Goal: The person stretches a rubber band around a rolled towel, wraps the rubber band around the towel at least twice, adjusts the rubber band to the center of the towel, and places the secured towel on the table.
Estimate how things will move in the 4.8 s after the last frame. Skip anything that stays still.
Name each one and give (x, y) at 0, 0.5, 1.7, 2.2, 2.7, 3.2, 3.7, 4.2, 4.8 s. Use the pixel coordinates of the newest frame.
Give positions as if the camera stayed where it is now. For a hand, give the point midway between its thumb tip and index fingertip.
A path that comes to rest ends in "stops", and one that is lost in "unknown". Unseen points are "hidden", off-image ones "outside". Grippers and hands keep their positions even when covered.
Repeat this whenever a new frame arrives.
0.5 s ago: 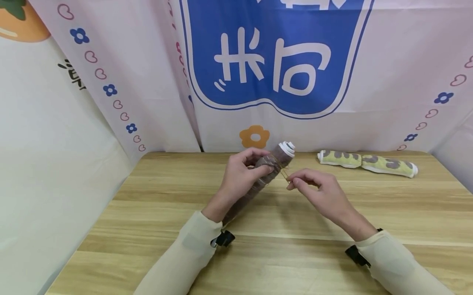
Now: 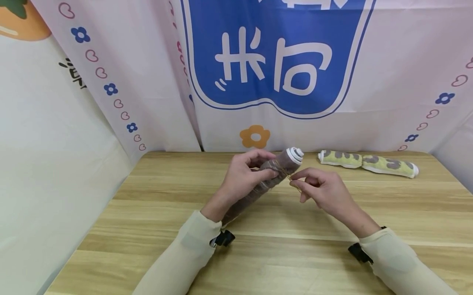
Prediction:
yellow rubber band: (285, 173) (281, 176) (280, 174) (282, 177) (289, 178) (289, 179) (296, 178) (293, 183) (290, 188)
left hand: (268, 165) (264, 161) (260, 161) (263, 158) (272, 166) (272, 170) (271, 174) (275, 186) (276, 191)
right hand: (285, 182) (279, 198) (278, 173) (274, 180) (280, 176) (281, 173) (285, 171) (278, 183) (277, 190)

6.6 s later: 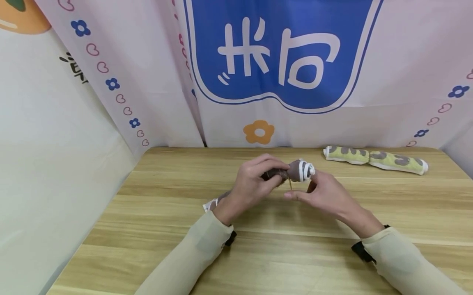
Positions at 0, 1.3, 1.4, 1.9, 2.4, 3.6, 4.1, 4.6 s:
brown rolled towel: (259, 187) (257, 185) (258, 187) (254, 188) (250, 189) (255, 191) (262, 196) (262, 195)
yellow rubber band: (290, 183) (284, 170) (283, 168) (271, 156) (266, 156) (275, 166) (284, 172) (286, 171)
left hand: (279, 171) (266, 159) (266, 157) (260, 150) (254, 150) (264, 160) (275, 167) (277, 167)

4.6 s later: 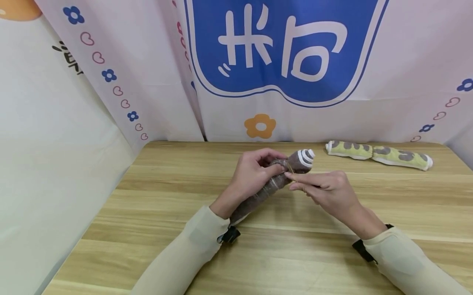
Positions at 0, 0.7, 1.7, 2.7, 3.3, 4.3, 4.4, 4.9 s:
brown rolled towel: (264, 192) (264, 192) (260, 188) (263, 187) (272, 188) (266, 184) (265, 184) (255, 186)
yellow rubber band: (289, 167) (288, 168) (286, 158) (288, 162) (293, 162) (303, 163) (304, 165) (299, 178)
left hand: (279, 163) (277, 163) (268, 154) (269, 150) (279, 156) (283, 169) (283, 171) (289, 184)
right hand: (285, 183) (284, 186) (296, 162) (288, 170) (292, 161) (295, 159) (294, 160) (285, 180)

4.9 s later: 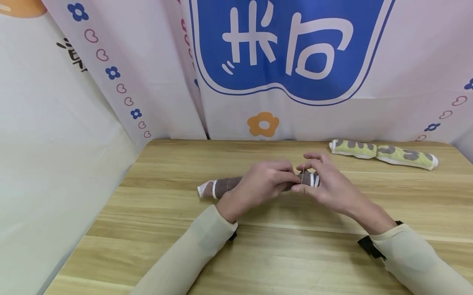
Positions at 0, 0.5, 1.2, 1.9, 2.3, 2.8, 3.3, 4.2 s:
brown rolled towel: (259, 184) (264, 184) (269, 184) (269, 184) (269, 184) (271, 182) (278, 187) (279, 189)
yellow rubber band: (302, 176) (301, 178) (301, 179) (296, 174) (296, 173) (295, 165) (295, 163) (294, 161)
left hand: (292, 182) (296, 181) (293, 175) (288, 165) (287, 163) (284, 158) (283, 152) (281, 152)
right hand: (289, 179) (288, 184) (294, 176) (287, 179) (291, 177) (291, 173) (292, 168) (290, 172)

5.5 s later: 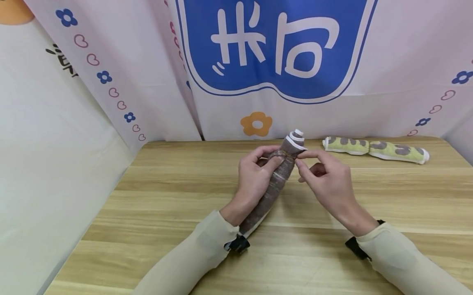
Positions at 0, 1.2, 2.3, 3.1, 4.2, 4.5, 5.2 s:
brown rolled towel: (271, 193) (281, 199) (285, 206) (286, 208) (293, 211) stops
yellow rubber band: (289, 156) (295, 160) (291, 164) (291, 168) (284, 170) (282, 171) (280, 171)
left hand: (275, 152) (284, 159) (283, 160) (285, 163) (275, 157) (274, 160) (270, 160)
right hand: (290, 160) (297, 158) (291, 161) (292, 166) (281, 172) (279, 173) (275, 175)

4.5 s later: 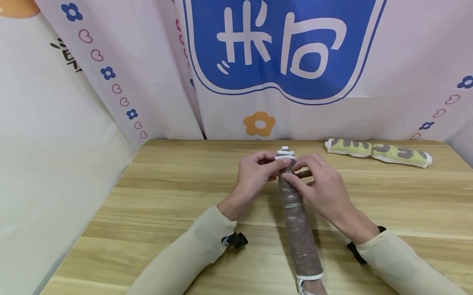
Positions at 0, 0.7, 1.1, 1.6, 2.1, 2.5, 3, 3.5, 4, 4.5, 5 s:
brown rolled towel: (296, 216) (295, 213) (296, 214) (297, 218) (298, 218) (297, 216) (297, 217) (292, 214) (291, 210) stops
yellow rubber band: (286, 171) (283, 172) (283, 173) (287, 178) (287, 180) (286, 178) (287, 185) (285, 186) (286, 184) stops
right hand: (283, 173) (279, 176) (279, 176) (282, 181) (284, 182) (282, 181) (288, 188) (286, 193) (288, 183) (290, 170) (284, 175)

